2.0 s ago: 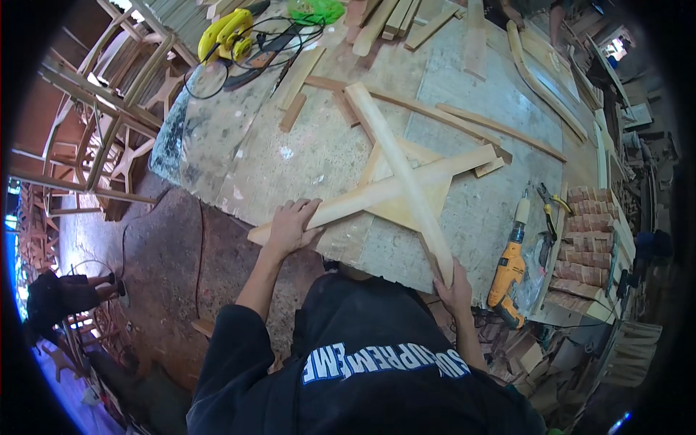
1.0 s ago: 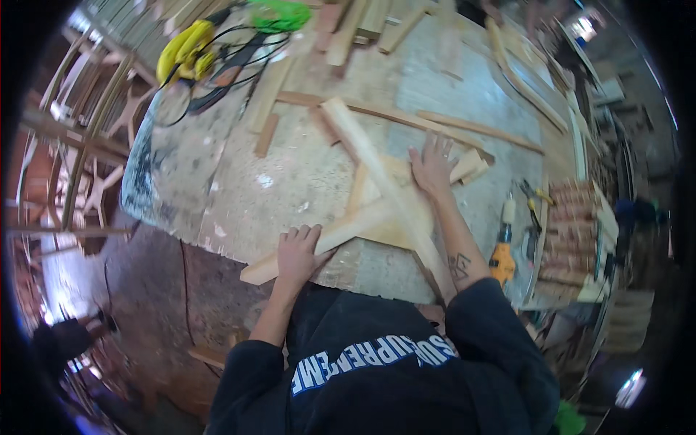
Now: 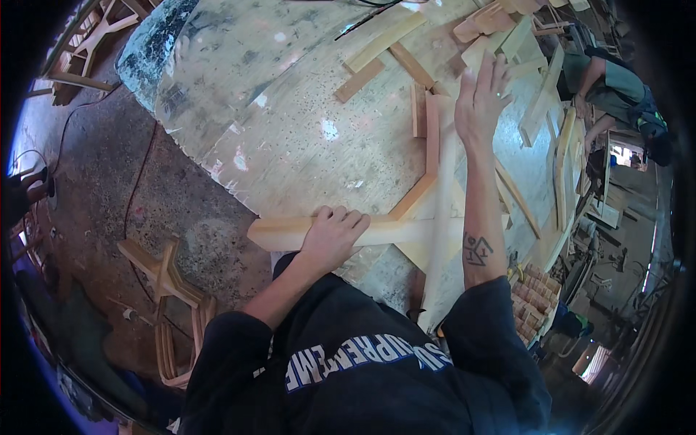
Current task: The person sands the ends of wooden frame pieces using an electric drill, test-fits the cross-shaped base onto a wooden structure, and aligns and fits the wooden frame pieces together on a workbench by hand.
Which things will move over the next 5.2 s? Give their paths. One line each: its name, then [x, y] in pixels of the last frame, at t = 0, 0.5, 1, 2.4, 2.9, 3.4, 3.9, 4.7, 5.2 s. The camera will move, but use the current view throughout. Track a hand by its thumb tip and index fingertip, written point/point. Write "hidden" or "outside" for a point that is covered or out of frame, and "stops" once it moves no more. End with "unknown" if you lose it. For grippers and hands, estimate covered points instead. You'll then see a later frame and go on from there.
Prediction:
orange electric drill: [469, 310] [469, 310] [469, 310] [469, 310] [469, 310] [469, 310] [462, 306] [439, 323] [383, 372]
cross-shaped wooden base: [442, 229] [438, 232] [419, 220] [440, 221] [431, 222] [431, 218] [437, 225] stops
left hand: [358, 246]/[364, 219] [360, 242]/[368, 215] [347, 233]/[349, 205] [477, 148]/[483, 118] [456, 118]/[458, 86] [455, 131]/[461, 99] [443, 212]/[453, 178] [337, 332]/[328, 316] [388, 371]/[388, 361]
right hand: [455, 77]/[474, 57] [435, 117]/[460, 102] [469, 70]/[506, 62] [506, 193]/[526, 186] [493, 180]/[513, 182] [433, 264]/[451, 251] [430, 328]/[455, 326] [414, 347]/[438, 338] [382, 386]/[390, 378]

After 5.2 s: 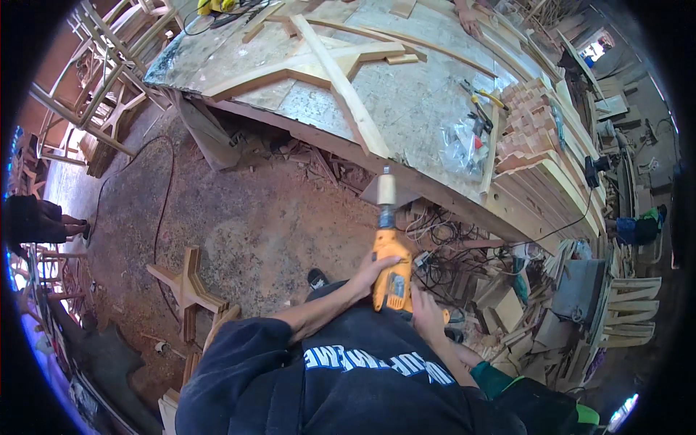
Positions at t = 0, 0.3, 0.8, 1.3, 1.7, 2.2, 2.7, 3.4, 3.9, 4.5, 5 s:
orange electric drill: [390, 260] [392, 260] [394, 251] [392, 249] [391, 251] [382, 250] [362, 248] [340, 239] [337, 237] stops
left hand: [396, 254]/[395, 248] [396, 257]/[390, 249] [394, 241]/[391, 239] [392, 241]/[389, 240] [390, 244]/[386, 243] [380, 241]/[379, 240] [361, 237]/[360, 238] [343, 243]/[345, 244] [342, 240]/[343, 242] stops
right hand: [414, 303]/[415, 279] [409, 310]/[420, 292] [412, 301]/[424, 281] [422, 294]/[424, 285] [419, 296]/[420, 288] [408, 294]/[410, 291] [379, 303]/[386, 285] [328, 305]/[350, 288] [325, 300]/[348, 282] [322, 296]/[346, 281] [335, 298]/[345, 281]

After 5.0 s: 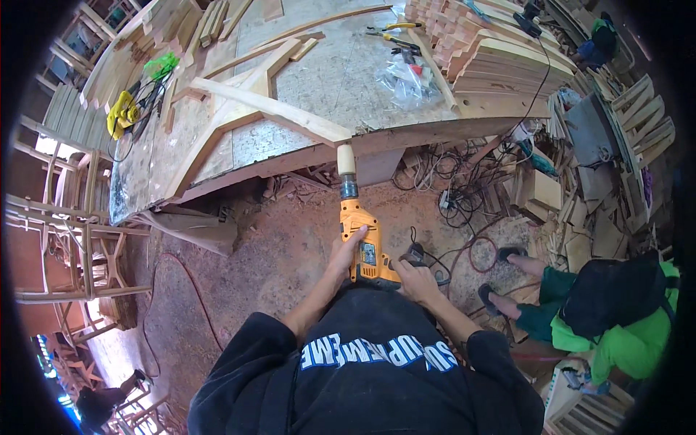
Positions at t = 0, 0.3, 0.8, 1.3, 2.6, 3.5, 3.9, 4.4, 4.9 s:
orange electric drill: [360, 229] [360, 230] [361, 229] [360, 225] [255, 293] [201, 258] [187, 271] [177, 271] [174, 271]
left hand: [364, 230]/[366, 232] [364, 228]/[367, 231] [363, 225]/[366, 227] [361, 221]/[364, 224] [257, 295]/[259, 286] [191, 264]/[199, 252] [181, 276]/[190, 270] [172, 278]/[181, 273] [168, 278]/[176, 270]
right hand: [396, 285]/[394, 266] [391, 288]/[397, 265] [386, 290]/[397, 263] [387, 282]/[395, 259] [367, 145]/[372, 140] [211, 313]/[218, 288] [194, 320]/[203, 303] [182, 322]/[193, 306] [175, 319]/[184, 305]

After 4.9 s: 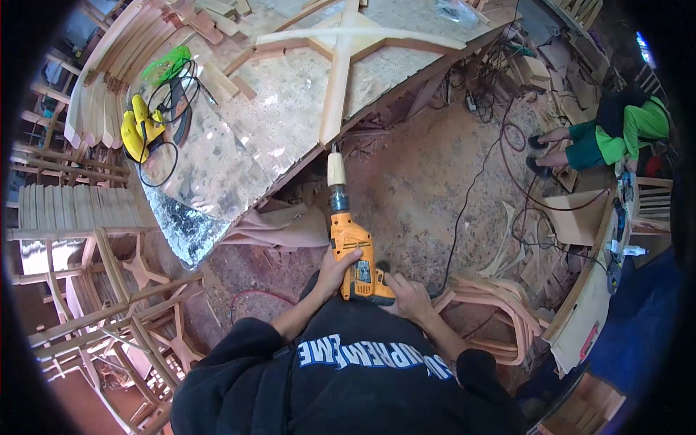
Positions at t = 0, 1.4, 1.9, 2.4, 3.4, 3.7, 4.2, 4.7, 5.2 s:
orange electric drill: [351, 245] [346, 242] [341, 243] [342, 245] [372, 231] [386, 220] [400, 204] stops
left hand: [358, 252]/[354, 242] [345, 237]/[348, 237] unknown
right hand: [380, 306]/[387, 276] [381, 288]/[379, 276] [368, 303]/[374, 278] [366, 305]/[372, 279] [403, 286]/[405, 254] [436, 265]/[430, 233] [456, 232]/[443, 205] stops

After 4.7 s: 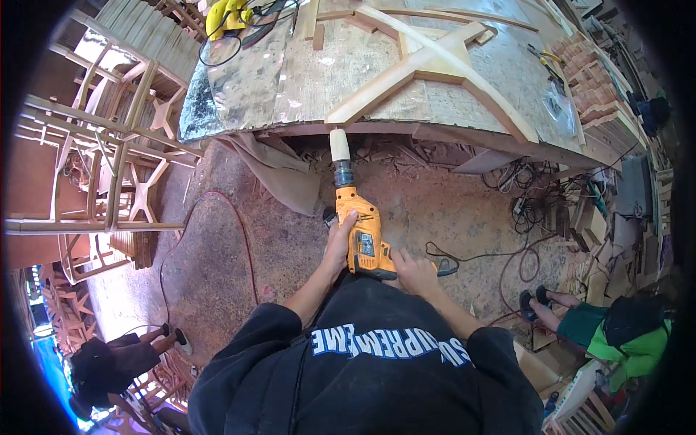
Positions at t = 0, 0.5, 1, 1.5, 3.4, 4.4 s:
orange electric drill: [358, 219] [357, 220] [359, 219] [356, 218] [349, 224] [336, 221]
right hand: [384, 284]/[394, 253] [386, 282]/[395, 255] [387, 282]/[396, 252] [384, 281]/[393, 255] [373, 288]/[384, 262] [359, 294]/[373, 265]

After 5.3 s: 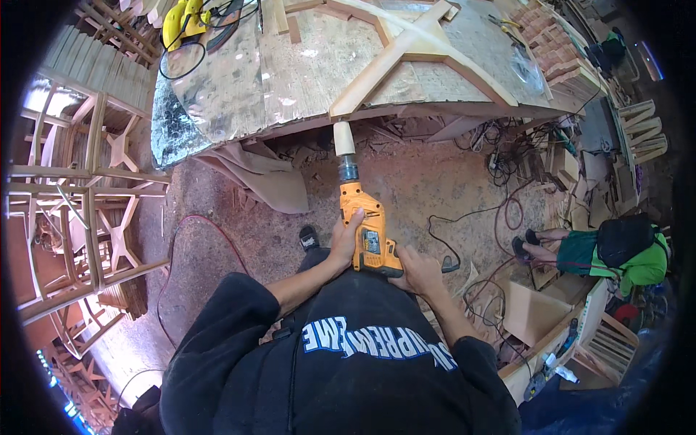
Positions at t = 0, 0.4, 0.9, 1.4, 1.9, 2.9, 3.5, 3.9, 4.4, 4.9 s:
orange electric drill: [362, 215] [350, 220] [323, 249] [242, 136] [225, 92] stops
left hand: [358, 211]/[363, 210] [348, 214]/[352, 214] [327, 249]/[326, 238] [238, 162]/[245, 155] [222, 131]/[227, 128] [358, 112]/[339, 98] [367, 109]/[347, 95] [376, 103]/[356, 91] stops
right hand: [392, 281]/[398, 249] [372, 288]/[382, 260] [348, 308]/[356, 278] [265, 196]/[275, 163] [256, 146]/[261, 117] [489, 100]/[493, 89] [450, 47]/[452, 42] [374, 26]/[389, 30] [373, 24]/[392, 33] [424, 27]/[431, 24]

